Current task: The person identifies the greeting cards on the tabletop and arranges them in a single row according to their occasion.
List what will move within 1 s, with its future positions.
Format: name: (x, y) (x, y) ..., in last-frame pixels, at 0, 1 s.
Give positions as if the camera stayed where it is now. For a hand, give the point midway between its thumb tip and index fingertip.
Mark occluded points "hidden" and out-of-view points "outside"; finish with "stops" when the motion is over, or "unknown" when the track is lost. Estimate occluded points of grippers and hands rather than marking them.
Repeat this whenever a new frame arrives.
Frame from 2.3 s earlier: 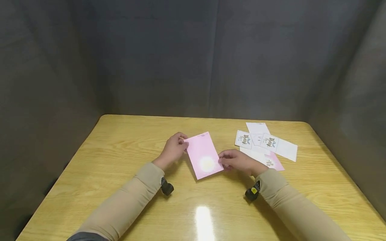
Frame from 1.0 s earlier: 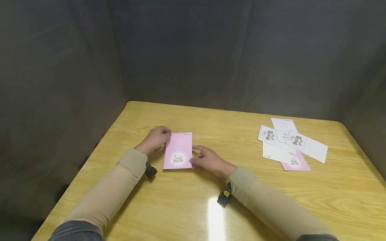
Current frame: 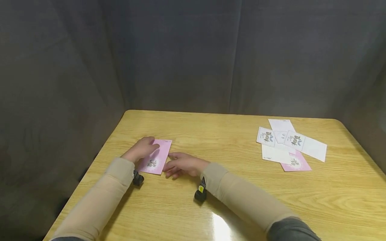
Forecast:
left hand: (159, 140) (162, 163)
right hand: (168, 158) (177, 156)

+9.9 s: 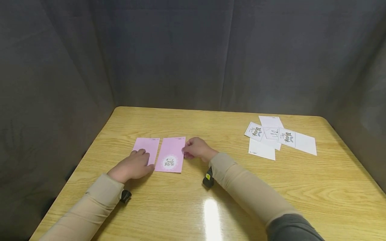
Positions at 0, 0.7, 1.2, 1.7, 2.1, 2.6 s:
left hand: (154, 161) (160, 156) (169, 163) stops
right hand: (185, 149) (184, 150) (184, 149) (192, 146) (218, 136) (256, 131)

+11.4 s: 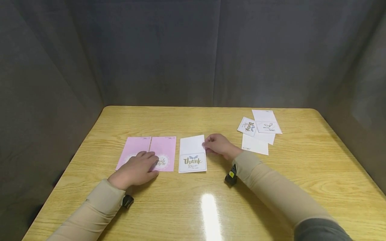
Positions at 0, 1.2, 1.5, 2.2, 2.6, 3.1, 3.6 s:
white card with line drawing: (266, 121) (266, 121) (266, 121) (266, 121) (266, 121) (274, 117) (275, 119)
left hand: (161, 163) (185, 165) (186, 169) stops
right hand: (204, 144) (202, 145) (202, 145) (230, 131) (251, 131) (254, 130) (255, 132)

